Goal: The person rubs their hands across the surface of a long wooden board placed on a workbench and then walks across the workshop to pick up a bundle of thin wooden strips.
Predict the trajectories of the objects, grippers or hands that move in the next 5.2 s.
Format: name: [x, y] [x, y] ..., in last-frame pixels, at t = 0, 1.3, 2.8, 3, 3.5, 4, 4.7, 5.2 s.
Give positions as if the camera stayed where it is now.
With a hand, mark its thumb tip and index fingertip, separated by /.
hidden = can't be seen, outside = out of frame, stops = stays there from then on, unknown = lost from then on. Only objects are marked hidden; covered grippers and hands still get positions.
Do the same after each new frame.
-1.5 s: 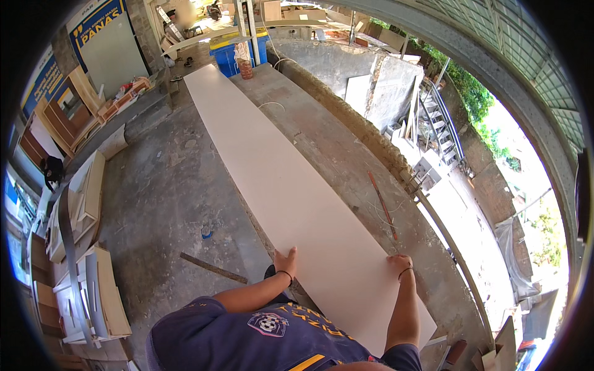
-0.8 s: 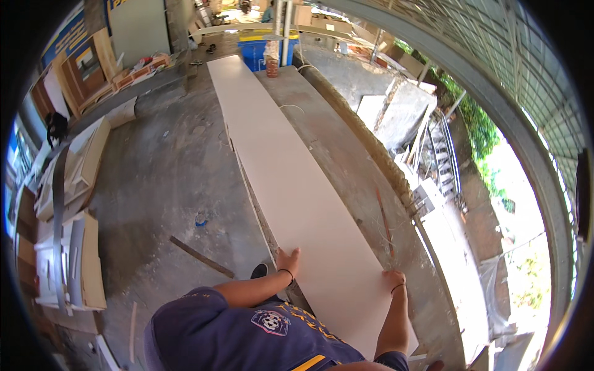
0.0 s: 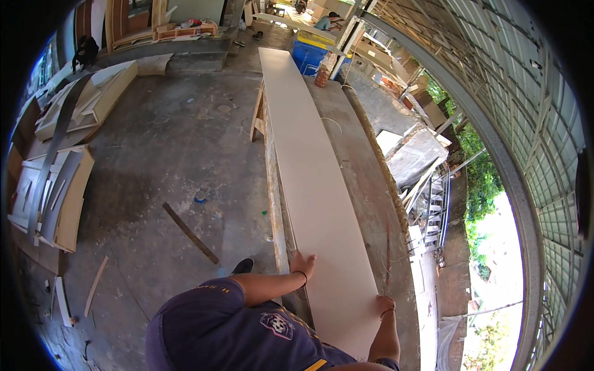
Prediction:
long white laminated board: [312, 184] [293, 184] [294, 186] [291, 185] [294, 183] [288, 170] stops
left hand: [303, 253]/[291, 252] [298, 253]/[285, 250] [297, 254]/[284, 251] [297, 253]/[283, 251] [298, 254]/[283, 251] [299, 260]/[288, 257] [295, 258]/[293, 266] [294, 259]/[292, 266]
right hand: [377, 290]/[376, 287] [364, 295]/[363, 293] [368, 290]/[362, 290] [368, 289]/[364, 288] [360, 285]/[364, 292] [354, 279]/[365, 287] [355, 283]/[362, 287] [354, 283]/[360, 289]

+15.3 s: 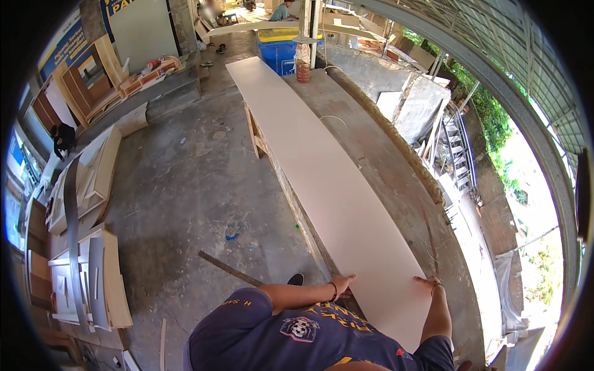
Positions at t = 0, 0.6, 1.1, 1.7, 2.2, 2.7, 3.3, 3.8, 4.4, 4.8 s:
long white laminated board: [324, 178] [326, 179] [327, 177] [328, 179] [327, 178] [324, 179] [326, 174] [330, 191] [324, 180] [326, 180]
left hand: [356, 275]/[355, 282] [354, 275]/[354, 283] [354, 275]/[354, 283] [355, 275]/[354, 282] [355, 276]/[354, 282] [356, 274]/[356, 282] [328, 263]/[333, 271] [332, 183]/[320, 149] [343, 263]/[342, 268] [340, 263]/[336, 266]
right hand: [417, 280]/[426, 284] [415, 278]/[427, 283] [415, 280]/[427, 283] [416, 279]/[426, 284] [415, 279]/[427, 283] [417, 277]/[426, 283] [428, 269]/[435, 269] [422, 273]/[431, 281] stops

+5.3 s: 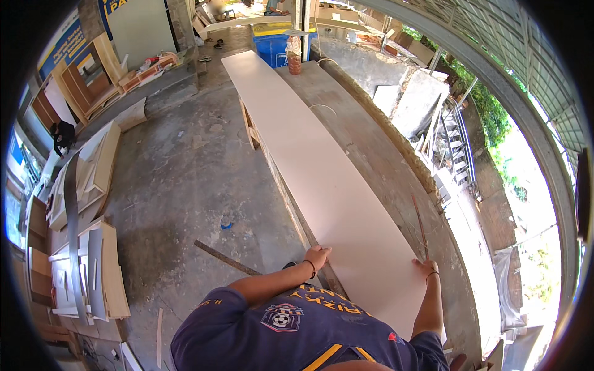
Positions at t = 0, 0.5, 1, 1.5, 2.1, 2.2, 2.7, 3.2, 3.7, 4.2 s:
left hand: [330, 248]/[327, 255] [332, 251]/[330, 254] [343, 260]/[338, 264] [348, 271]/[339, 273] [349, 275]/[335, 268] stops

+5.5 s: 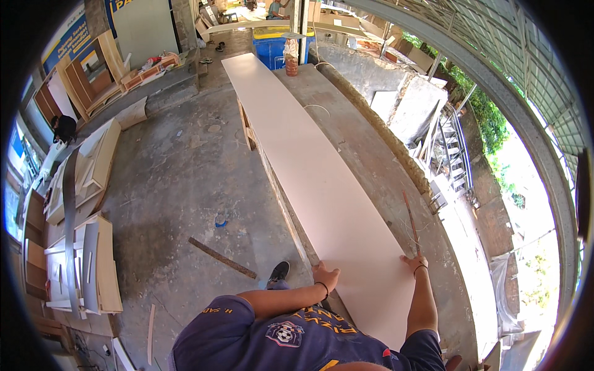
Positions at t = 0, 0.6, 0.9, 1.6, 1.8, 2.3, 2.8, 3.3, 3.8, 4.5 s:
long white laminated board: [309, 168] [309, 168] [308, 168] [309, 176] [312, 176] [302, 168] [291, 159] stops
left hand: [338, 270]/[324, 263] [337, 269]/[324, 264] [337, 270]/[321, 262] [329, 262]/[325, 265] [317, 244]/[315, 246] [276, 173]/[267, 175] [259, 164]/[256, 166] [267, 163]/[260, 165] stops
right hand: [401, 258]/[413, 263] [401, 258]/[414, 262] [400, 259]/[415, 259] [399, 258]/[410, 262] [399, 257]/[411, 262] [401, 262]/[410, 271] [397, 262]/[406, 269] [370, 220]/[378, 220] [368, 210]/[370, 209] [371, 210]/[371, 210]

